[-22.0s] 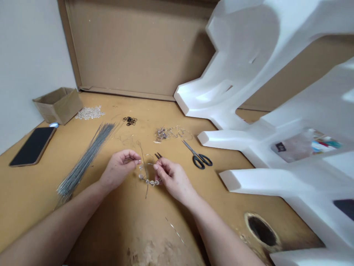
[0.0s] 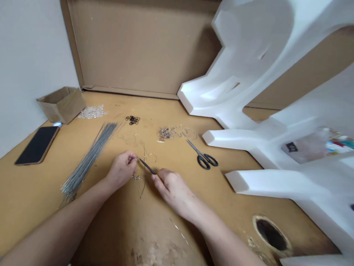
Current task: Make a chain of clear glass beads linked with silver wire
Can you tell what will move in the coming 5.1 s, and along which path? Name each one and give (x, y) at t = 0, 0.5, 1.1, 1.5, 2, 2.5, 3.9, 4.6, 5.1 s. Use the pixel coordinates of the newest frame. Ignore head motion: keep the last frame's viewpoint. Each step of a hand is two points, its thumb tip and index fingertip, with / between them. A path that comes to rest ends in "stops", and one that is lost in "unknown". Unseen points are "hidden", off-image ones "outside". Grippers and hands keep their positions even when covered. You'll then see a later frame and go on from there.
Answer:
yellow-handled pliers: (153, 173) (155, 170) (161, 167) (161, 167) (159, 165) (159, 165) (157, 166) stops
left hand: (136, 160)/(138, 161) (136, 160)/(137, 161) (139, 163)/(136, 164) (139, 162)/(137, 162) (139, 157)/(136, 156) stops
right hand: (153, 174)/(154, 186) (155, 175)/(158, 180) (161, 171)/(163, 176) (161, 170)/(165, 177) (158, 170)/(159, 172) (158, 168)/(160, 173) (155, 169)/(157, 175) (155, 168)/(158, 175) (156, 170)/(160, 179)

